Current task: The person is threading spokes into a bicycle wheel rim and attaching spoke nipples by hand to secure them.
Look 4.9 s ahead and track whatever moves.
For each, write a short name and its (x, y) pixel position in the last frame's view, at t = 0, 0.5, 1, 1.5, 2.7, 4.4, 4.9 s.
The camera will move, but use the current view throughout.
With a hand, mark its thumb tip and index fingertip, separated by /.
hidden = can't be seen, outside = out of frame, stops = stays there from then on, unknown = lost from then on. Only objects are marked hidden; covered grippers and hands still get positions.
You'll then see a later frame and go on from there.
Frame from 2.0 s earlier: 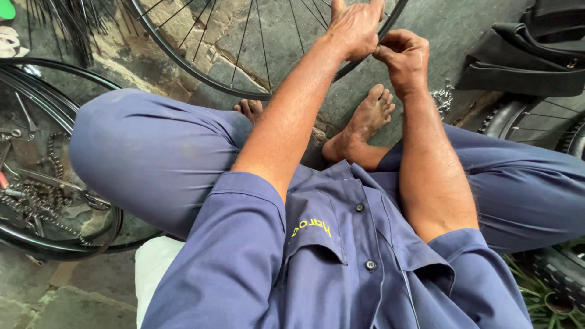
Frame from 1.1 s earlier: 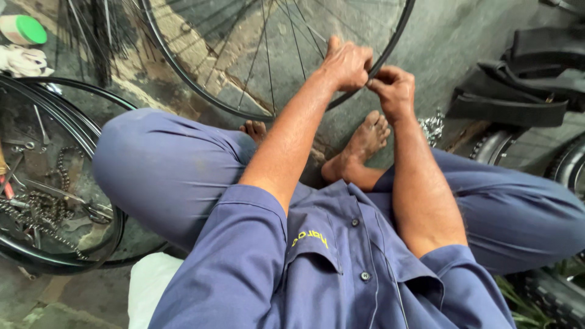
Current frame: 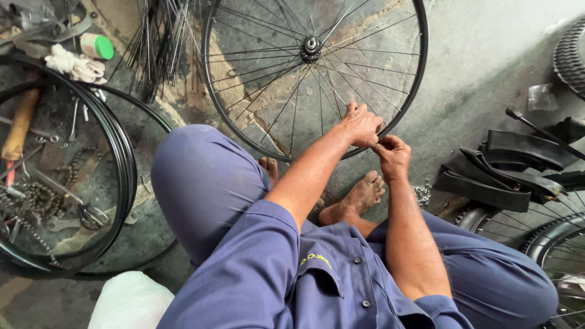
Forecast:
black spoked bicycle wheel: (311, 48) (310, 48) (318, 47) (325, 55) (338, 64) (306, 59) (314, 67)
handful of silver spoke nipples: (422, 194) (422, 194) (422, 194) (422, 194) hidden (475, 232) (413, 220)
left hand: (371, 138)/(373, 133) (370, 136)/(372, 133) (373, 126)/(367, 113) (351, 139)/(346, 136) (366, 148)/(362, 142) (348, 143)/(347, 134) (355, 145)/(352, 137)
right hand: (374, 144)/(378, 141) (374, 144)/(378, 141) (389, 138)/(384, 136) (386, 131)/(390, 131) (548, 183)/(547, 179) (495, 221)/(481, 216) (423, 196)/(418, 195)

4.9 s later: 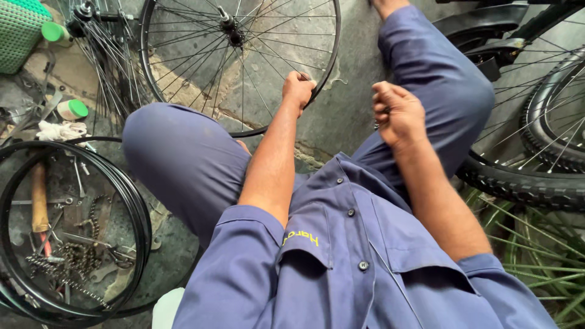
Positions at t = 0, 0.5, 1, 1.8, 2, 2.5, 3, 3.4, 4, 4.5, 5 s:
black spoked bicycle wheel: (235, 35) (218, 36) (211, 38) (214, 48) (212, 50) (207, 43) (201, 34) stops
handful of silver spoke nipples: (382, 110) (343, 90) (320, 91) (314, 88) (314, 85) (315, 85) (311, 93) (310, 89) (318, 88) stops
left hand: (313, 84)/(307, 79) (302, 90)/(296, 85) (299, 84)/(291, 81) (297, 76)/(290, 74) (296, 77)/(290, 74) (295, 78)/(290, 76) (296, 77)/(284, 73) (295, 75)/(283, 76) (299, 83)/(300, 80) (295, 81)/(296, 85) (299, 82)/(299, 85)
right hand: (383, 84)/(379, 87) (334, 74)/(334, 73) (313, 89)/(313, 85) (304, 85)/(306, 83) (304, 83)/(306, 81) (301, 85)/(305, 83) (304, 87)/(303, 83) (319, 58)/(305, 81) (327, 57)/(313, 79) (311, 65)/(310, 79) (313, 65)/(313, 79)

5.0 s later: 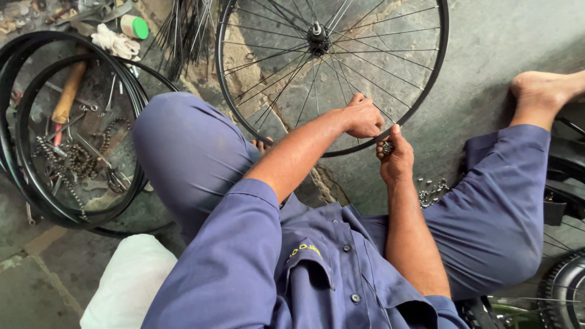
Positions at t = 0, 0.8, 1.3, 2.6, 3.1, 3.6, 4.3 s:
handful of silver spoke nipples: (387, 147) (386, 143) (386, 146) (396, 141) (397, 141) (395, 143) (389, 133)
left hand: (376, 134)/(373, 135) (374, 130)/(372, 129) (377, 133)/(376, 130) (330, 80)/(330, 82) (312, 55)/(311, 58) (283, 38)/(279, 43) (347, 130)/(341, 125)
right hand: (398, 127)/(388, 138) (408, 124)/(389, 134) (409, 125)/(387, 133) (402, 123)/(399, 128) (403, 124)/(400, 129) (403, 124)/(399, 130) (396, 123)/(391, 118)

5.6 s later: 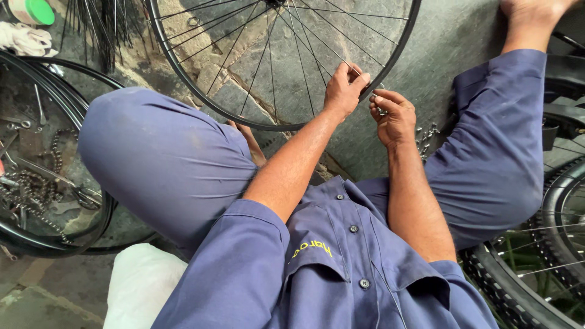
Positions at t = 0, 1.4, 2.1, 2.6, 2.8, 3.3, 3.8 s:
handful of silver spoke nipples: (381, 110) (384, 107) (382, 110) (380, 108) (382, 98) stops
right hand: (379, 97)/(378, 92) (382, 90)/(382, 86) (380, 89)/(380, 89) (376, 92)/(378, 88) (374, 92)/(376, 87) (366, 91)/(370, 86) (365, 89)/(370, 85)

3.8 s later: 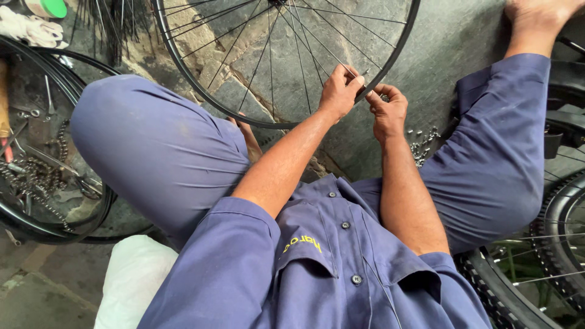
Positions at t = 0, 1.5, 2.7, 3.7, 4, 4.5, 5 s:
black spoked bicycle wheel: (279, 7) outside outside outside outside outside outside
left hand: (363, 75)/(356, 73) (366, 90)/(360, 80) (359, 86)/(358, 85) (330, 93)/(326, 96) (346, 77)/(343, 82) (361, 64)/(360, 66) (359, 62)/(357, 62)
right hand: (367, 91)/(372, 88) (364, 95)/(369, 83) (386, 87)/(373, 87) (376, 82)/(370, 82) (377, 86)/(369, 82) (378, 85)/(378, 83) (386, 80)/(375, 78)

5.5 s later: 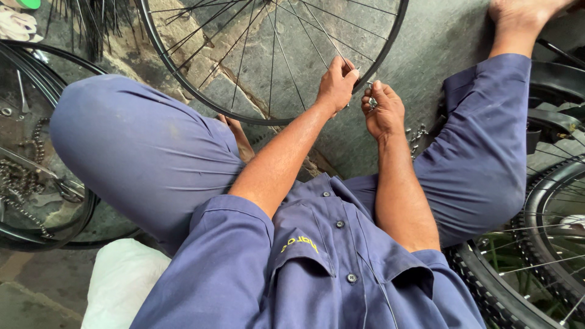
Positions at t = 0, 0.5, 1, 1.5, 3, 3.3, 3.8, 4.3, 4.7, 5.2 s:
black spoked bicycle wheel: (270, 7) (269, 5) (268, 5) (269, 7) outside outside outside outside outside outside
handful of silver spoke nipples: (372, 103) (373, 99) (375, 105) (373, 106) (371, 89) (372, 89) (375, 90) hidden hidden hidden
left hand: (356, 71)/(351, 68) (355, 72)/(350, 68) (354, 71)/(350, 68) (354, 71)/(349, 67) (352, 68)/(347, 65) (349, 69)/(344, 66) (353, 68)/(348, 66) (352, 71)/(348, 65) (352, 73)/(342, 65) (351, 71)/(340, 65)
right hand: (378, 82)/(374, 87) (377, 85)/(373, 79) (373, 88)/(378, 88) (371, 84)/(371, 85) (355, 83)/(361, 81) (354, 86)/(358, 79) (358, 85)/(364, 80) (359, 84)/(360, 83) (354, 89)/(357, 82) (353, 93)/(356, 85)

